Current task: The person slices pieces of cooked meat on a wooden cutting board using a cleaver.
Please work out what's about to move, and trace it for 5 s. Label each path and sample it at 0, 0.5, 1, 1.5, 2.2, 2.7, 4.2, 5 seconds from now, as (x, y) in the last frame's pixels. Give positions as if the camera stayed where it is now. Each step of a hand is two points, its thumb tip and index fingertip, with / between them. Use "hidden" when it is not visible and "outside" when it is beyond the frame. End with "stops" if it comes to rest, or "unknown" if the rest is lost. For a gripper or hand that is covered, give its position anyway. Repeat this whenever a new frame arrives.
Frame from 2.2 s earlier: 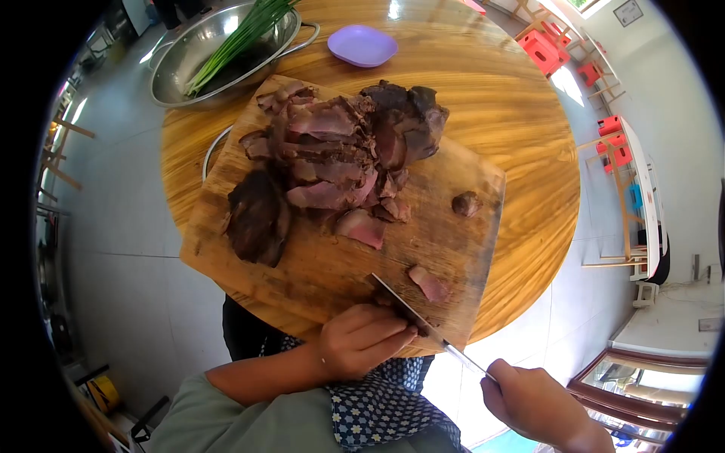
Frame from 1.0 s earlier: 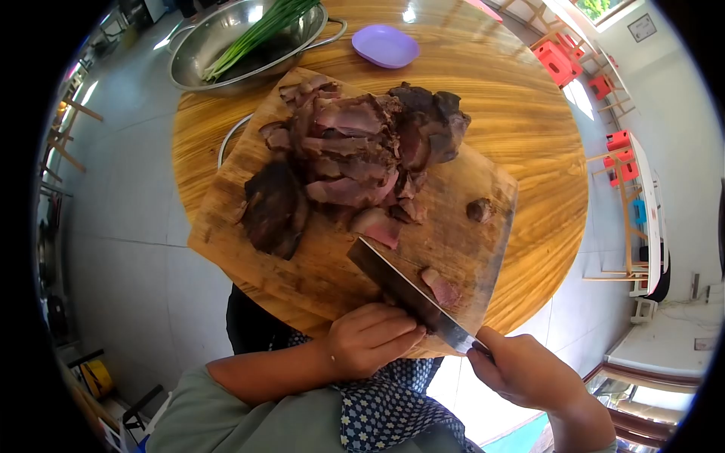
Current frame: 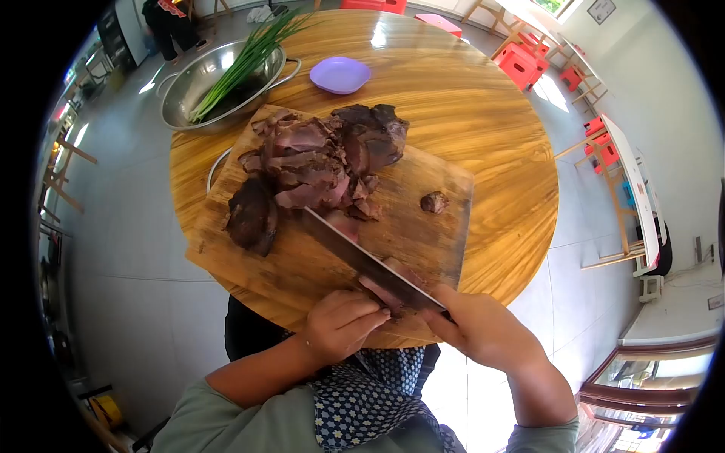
steel cleaver: (379, 272) (455, 274) (501, 297) (508, 300) (535, 313) (538, 316) (536, 320) (525, 321)
thin pink meat slice: (406, 272) (406, 272) (406, 272) (406, 272) (408, 278) (407, 275) (325, 144) (325, 144)
flat reddish piece of meat: (383, 297) (388, 296) (388, 293) (398, 303) (394, 297) (408, 294) hidden hidden
left hand: (379, 324)/(385, 315) (373, 321)/(382, 312) (380, 301)/(382, 288) (394, 315)/(393, 310) (378, 310)/(393, 284) (395, 302)/(411, 271) (434, 302)/(437, 302) (440, 254)/(447, 217)
right hand: (426, 316)/(437, 307) (469, 339)/(471, 335) (490, 348)/(484, 341) (491, 354)/(485, 350) (516, 357)/(509, 351) (517, 360)/(511, 352) (516, 359)/(510, 356) (504, 361)/(501, 354)

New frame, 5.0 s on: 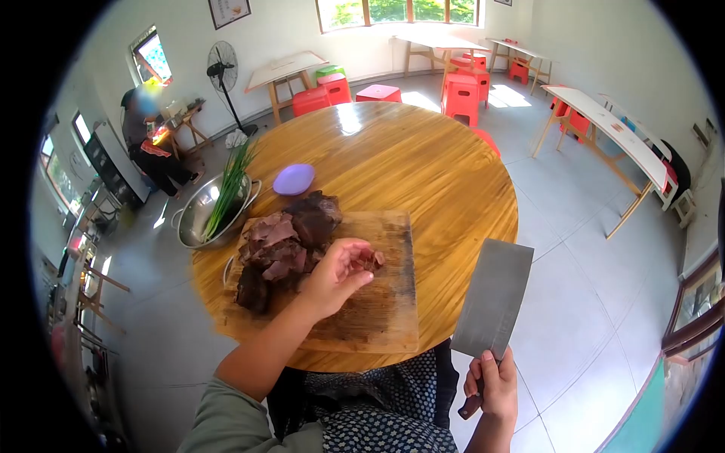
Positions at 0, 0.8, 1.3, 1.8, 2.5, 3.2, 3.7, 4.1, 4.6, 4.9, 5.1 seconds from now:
steel cleaver: (492, 308) (379, 324) (355, 339) (366, 347) (350, 336) (409, 299) (416, 300) (412, 305) (411, 304) (402, 304) (415, 300)
small round chunk of meat: (375, 259) (342, 329) hidden hidden hidden (338, 335) (285, 343) (285, 343) (336, 332) hidden hidden
left hand: (373, 277)/(368, 248) (346, 345)/(346, 333) (343, 347)/(346, 337) (343, 348)/(345, 336) (345, 344)/(341, 333) (345, 313)/(347, 305) (271, 438)/(275, 440) (309, 376)/(309, 351) (345, 340)/(338, 328) (354, 280)/(345, 267) (358, 281)/(351, 262)
right hand: (486, 352)/(483, 347) (410, 371)/(419, 363) (402, 377)/(404, 367) (424, 383)/(419, 368) (395, 355)/(395, 347) (422, 343)/(426, 345) (428, 350)/(430, 345) (422, 356)/(422, 345) (425, 348)/(425, 349) (418, 352)/(418, 348) (427, 348)/(427, 334)

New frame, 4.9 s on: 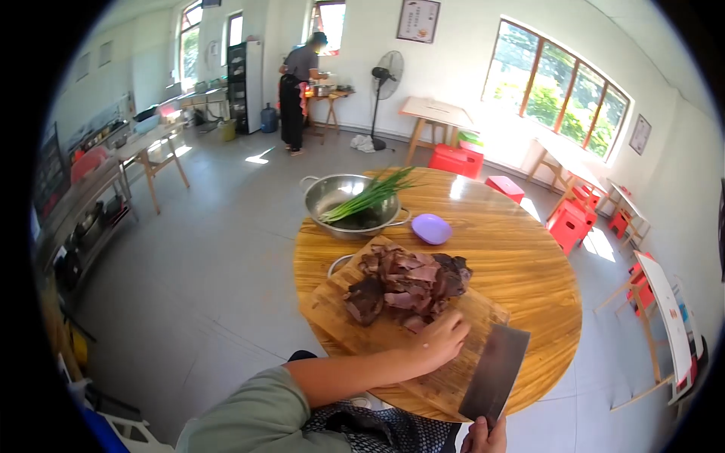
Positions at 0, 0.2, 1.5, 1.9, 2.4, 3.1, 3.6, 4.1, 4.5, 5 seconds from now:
large dark block of meat: (365, 300) (365, 300) (334, 280) (374, 316) (423, 359) (414, 326) (401, 323) (399, 351) (402, 349) (414, 351)
left hand: (462, 344)/(466, 331) (461, 345)/(467, 329) (343, 290)/(326, 269) (370, 328)/(371, 298) (417, 362)/(435, 340) (412, 337)/(423, 309) (396, 340)/(412, 292) (389, 363)/(422, 333) (395, 346)/(394, 325) (415, 358)/(423, 339)

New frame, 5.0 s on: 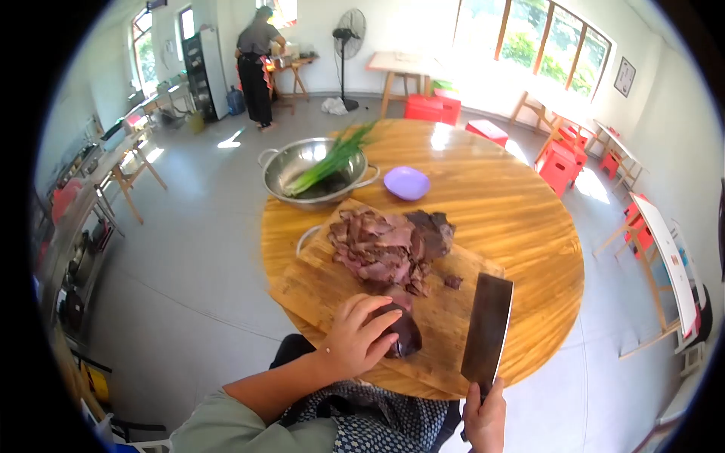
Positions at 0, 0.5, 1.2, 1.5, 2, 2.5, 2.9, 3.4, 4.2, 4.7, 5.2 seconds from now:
steel cleaver: (486, 337) (485, 340) (527, 316) hidden hidden (620, 362) (519, 316) (518, 317) (522, 319) (494, 322) (507, 324)
large dark block of meat: (394, 330) (394, 328) (393, 328) (393, 328) (393, 328) (393, 328) (392, 329) (399, 327) (408, 319) (393, 335) (429, 323)
left hand: (394, 340)/(399, 318) (409, 359)/(391, 302) (346, 277)/(335, 257) (354, 280)/(344, 261) (348, 277)/(344, 262) (348, 284)/(345, 269) (375, 344)/(391, 298) (380, 342)/(392, 283) (410, 334)/(406, 271) (371, 345)/(396, 294) (426, 325)/(426, 288)
right hand: (472, 389)/(481, 383) (468, 387)/(479, 376) (515, 382)/(538, 356) (645, 424)/(641, 418) unknown

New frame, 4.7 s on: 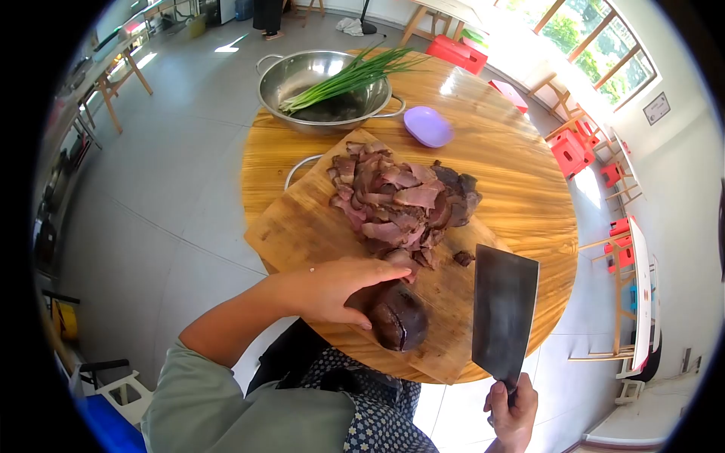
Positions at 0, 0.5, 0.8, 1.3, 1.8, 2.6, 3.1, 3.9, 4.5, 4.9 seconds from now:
steel cleaver: (503, 322) (514, 327) (520, 336) (503, 331) (459, 350) (426, 355) (452, 349) (421, 353) stops
large dark block of meat: (393, 314) (434, 305) (435, 301) (431, 329) (426, 328) (409, 339) (418, 327) hidden hidden hidden
left hand: (368, 327)/(411, 272) (438, 315)/(441, 266) (427, 317)/(438, 271) (436, 336)/(438, 297) (414, 331)/(421, 309) (408, 347)/(415, 315) (415, 333)/(411, 301) (401, 348)/(410, 322) (409, 344)/(419, 315) (400, 347)/(415, 311)
right hand: (497, 382)/(499, 389) (497, 380)/(491, 379) (502, 387)/(496, 386) (498, 387)/(501, 391) (475, 405)/(487, 395) (458, 404)/(467, 401) (464, 399)/(471, 391) (462, 401)/(471, 397) (468, 401)/(475, 398) (469, 401)/(475, 398)

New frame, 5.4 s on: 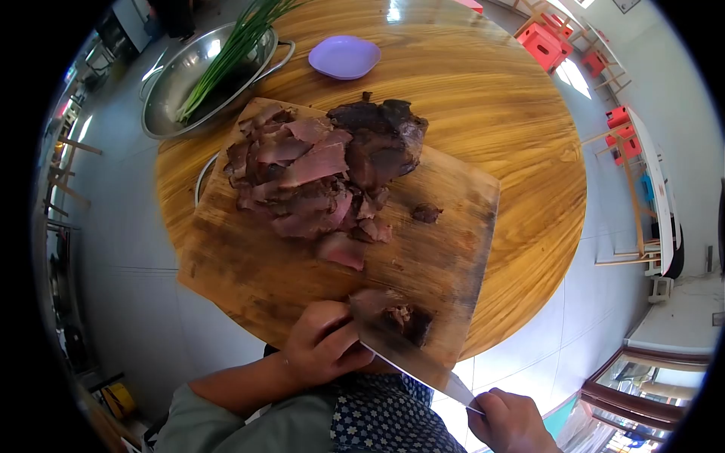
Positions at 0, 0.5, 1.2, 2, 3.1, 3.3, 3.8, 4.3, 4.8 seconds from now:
steel cleaver: (415, 362) (421, 363) (414, 348) (420, 350) (407, 332) (395, 320) (412, 331) (341, 290) (350, 285)
large dark block of meat: (374, 353) (371, 337) (369, 334) (362, 330) (351, 316) (351, 312) (356, 317) (351, 314) (358, 313)
left hand: (368, 348)/(365, 321) (371, 348)/(367, 317) (370, 340)/(368, 310) (381, 343)/(381, 331) (375, 336)/(363, 307) (371, 332)/(357, 303) (373, 336)/(362, 313) (367, 333)/(357, 311) (362, 333)/(360, 324)
right hand: (472, 414)/(478, 411) (472, 411)/(476, 407) (460, 393)/(467, 388) (475, 403)/(487, 399) (471, 381)/(485, 377) (463, 365)/(476, 362) (477, 384)/(493, 379) (407, 339)/(423, 324) (416, 331)/(429, 322)

